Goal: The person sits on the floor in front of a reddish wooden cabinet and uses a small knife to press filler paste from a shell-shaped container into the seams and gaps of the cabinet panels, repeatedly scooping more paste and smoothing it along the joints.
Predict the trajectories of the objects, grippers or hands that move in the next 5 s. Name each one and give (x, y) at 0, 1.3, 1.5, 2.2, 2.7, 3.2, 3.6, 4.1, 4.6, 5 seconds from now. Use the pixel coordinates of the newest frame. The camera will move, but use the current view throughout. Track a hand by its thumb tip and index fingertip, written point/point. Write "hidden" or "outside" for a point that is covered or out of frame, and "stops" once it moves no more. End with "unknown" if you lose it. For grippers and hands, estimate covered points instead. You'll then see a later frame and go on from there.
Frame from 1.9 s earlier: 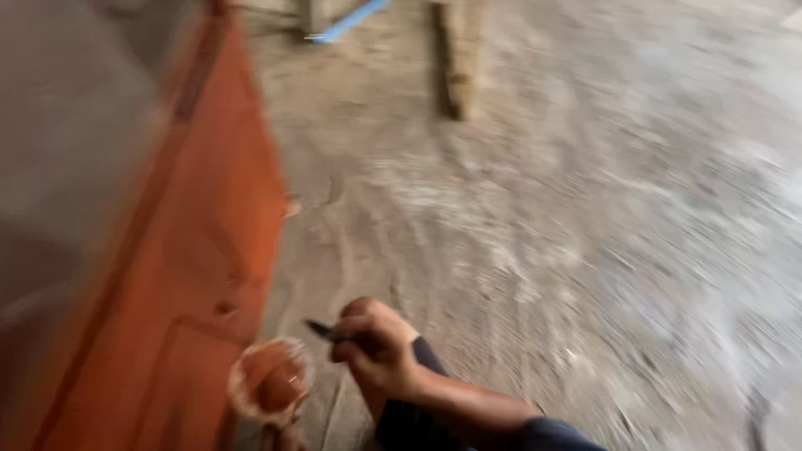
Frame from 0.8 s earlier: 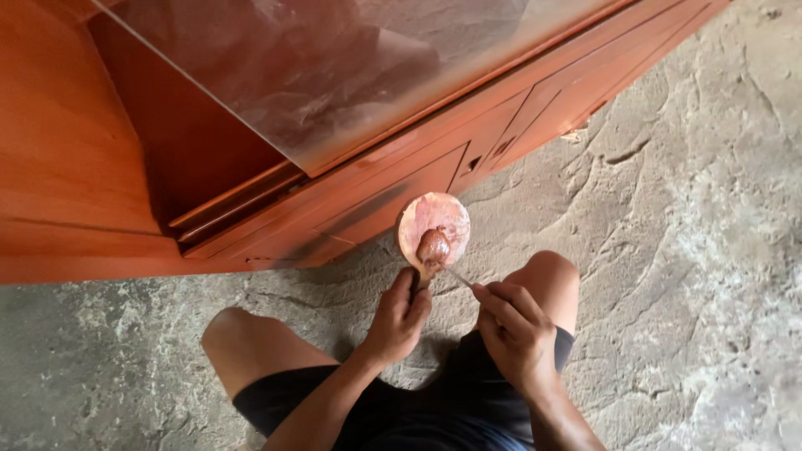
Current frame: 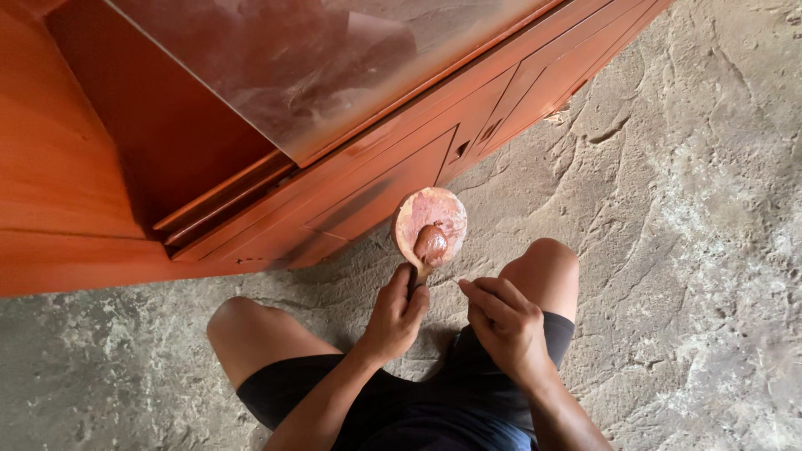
round handled palette with reddish filler paste: (430, 232) (367, 283) stops
small knife with black handle: (466, 286) (475, 106) (474, 102) (464, 94) (471, 102) (476, 104) (455, 107) (450, 111) (481, 107) (488, 104)
left hand: (425, 287)/(423, 281) (364, 318)/(375, 309) (362, 319)/(373, 308) (359, 320)/(369, 309) (359, 321)/(371, 309) stops
right hand: (474, 304)/(465, 284) (477, 114)/(490, 86) (474, 113)/(487, 83) (451, 115)/(471, 84) (461, 117)/(478, 90) (466, 111)/(483, 82) (437, 119)/(470, 87) (434, 126)/(461, 93) (469, 119)/(486, 91) (480, 111)/(500, 81)

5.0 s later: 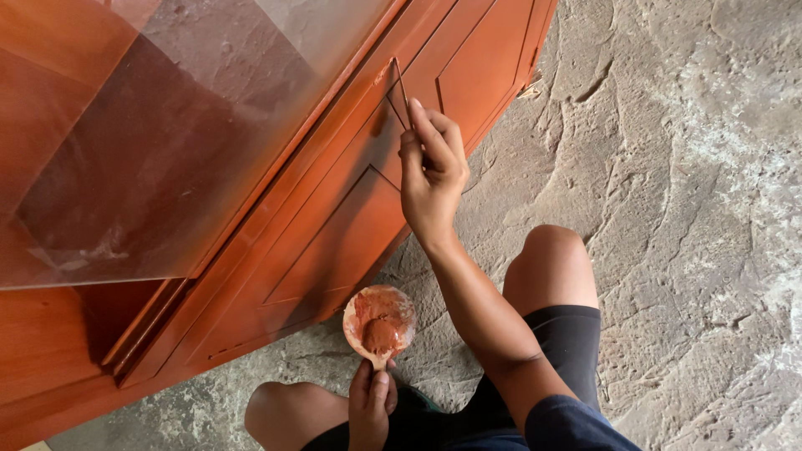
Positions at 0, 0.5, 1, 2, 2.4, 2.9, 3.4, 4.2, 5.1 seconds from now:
small knife with black handle: (412, 127) (375, 148) (392, 145) (392, 136) (378, 149) (384, 151) (409, 126) (381, 155) (406, 135)
right hand: (409, 134)/(413, 102) (373, 160)/(378, 129) (387, 157)/(392, 128) (387, 153)/(392, 122) (375, 167)/(380, 132) (378, 169)/(383, 133) (408, 144)/(411, 109) (390, 174)/(385, 143) (406, 139)/(401, 114)

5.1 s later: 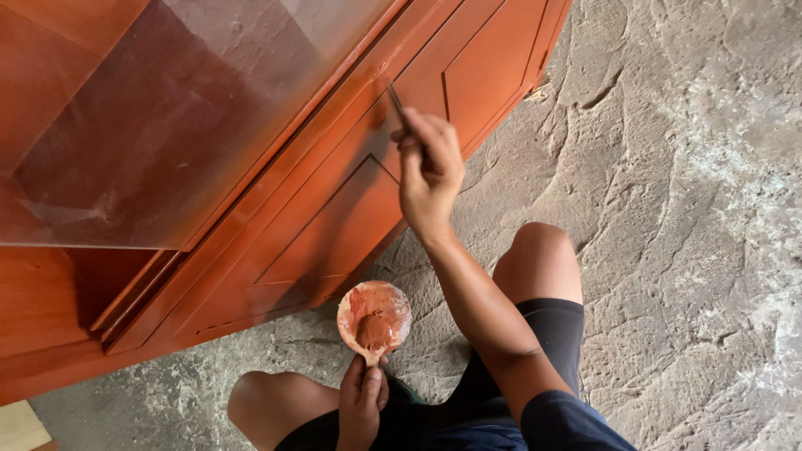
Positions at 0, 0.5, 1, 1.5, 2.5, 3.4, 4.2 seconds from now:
small knife with black handle: (409, 128) (414, 111) (408, 130) (421, 106) (414, 111) (405, 119) (412, 113)
right hand: (409, 131)/(405, 106) (414, 115)/(413, 88) (411, 121)/(407, 98) (422, 118)/(421, 95) (417, 115)/(414, 90) (407, 115)/(404, 90) (421, 116)/(420, 93)

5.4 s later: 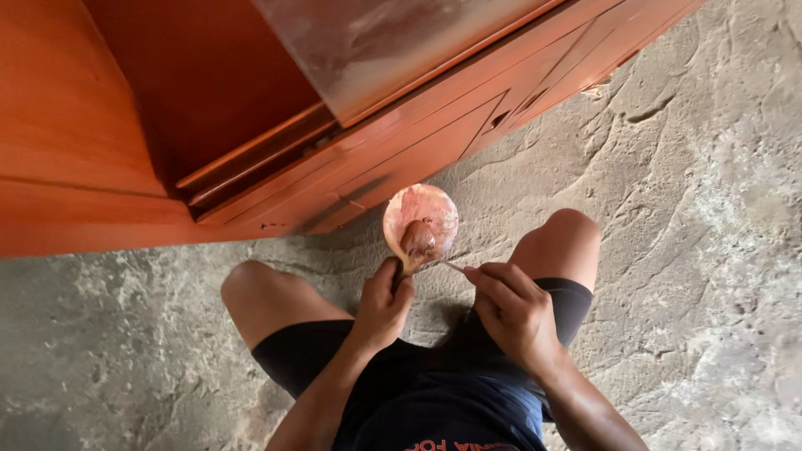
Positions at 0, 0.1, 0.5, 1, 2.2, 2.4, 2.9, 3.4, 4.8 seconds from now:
round handled palette with reddish filler paste: (420, 228) (420, 228) (419, 230) (397, 237) (362, 255) stops
small knife with black handle: (471, 273) (468, 274) (462, 275) (494, 236) (496, 89) (507, 87) (472, 91) (497, 88) (488, 95)
left hand: (410, 279)/(408, 275) (409, 280)/(405, 277) (410, 283)/(406, 281) (392, 282)/(394, 277) (358, 298)/(367, 288) (359, 298)/(368, 289) (357, 299)/(363, 291) stops
right hand: (481, 288)/(470, 269) (479, 290)/(469, 271) (472, 290)/(461, 272) (487, 239)/(493, 234) (490, 99)/(513, 65) (490, 96)/(517, 62) (460, 97)/(492, 63) (483, 99)/(509, 67) (481, 102)/(512, 68)

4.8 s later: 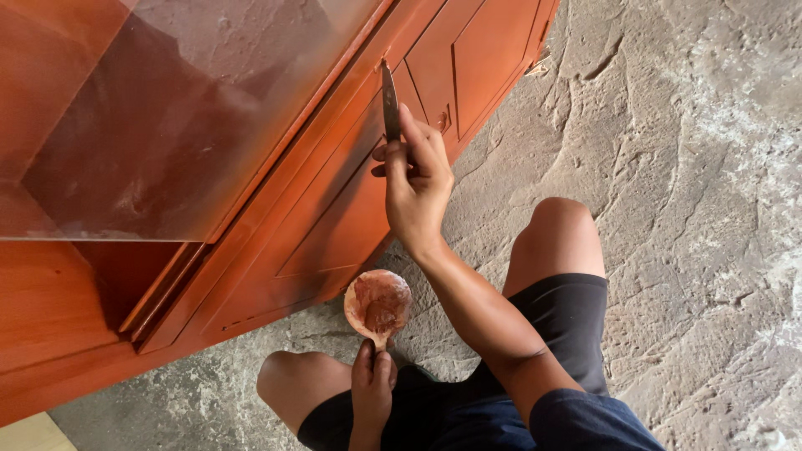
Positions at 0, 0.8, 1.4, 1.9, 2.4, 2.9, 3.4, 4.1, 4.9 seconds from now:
small knife with black handle: (393, 135) (370, 143) (389, 131) (395, 130) (392, 133) (365, 145) (407, 100) (406, 144) (403, 118)
right hand: (393, 143)/(400, 107) (366, 161)/(376, 121) (382, 143)/(392, 107) (388, 148)/(396, 115) (385, 147)/(393, 114) (357, 167)/(366, 129) (402, 128)/(411, 92) (404, 155)/(403, 128) (406, 125)/(404, 105)

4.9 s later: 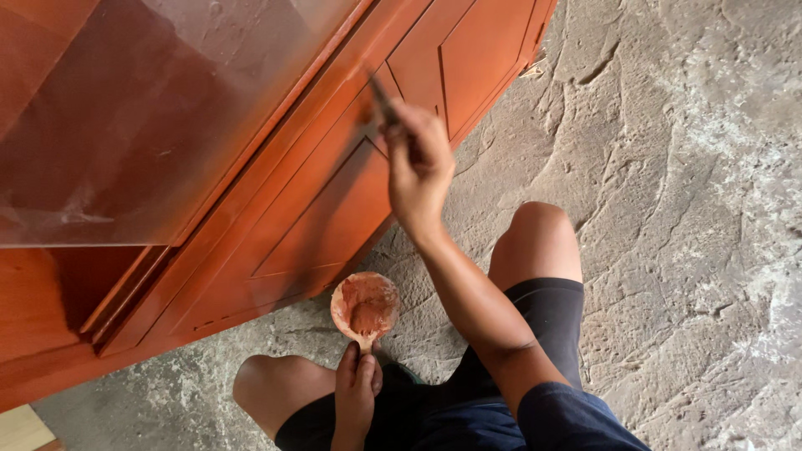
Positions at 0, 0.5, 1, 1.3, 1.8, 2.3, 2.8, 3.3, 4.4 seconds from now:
small knife with black handle: (390, 118) (397, 111) (406, 91) (413, 81) (414, 91) (397, 99) (380, 118) (419, 73) (439, 54)
right hand: (393, 126)/(391, 105) (399, 126)/(397, 102) (410, 101)/(411, 76) (416, 93)/(418, 66) (415, 100)/(415, 78) (399, 108)/(396, 88) (389, 118)/(385, 100) (421, 78)/(422, 52) (447, 47)/(446, 22)

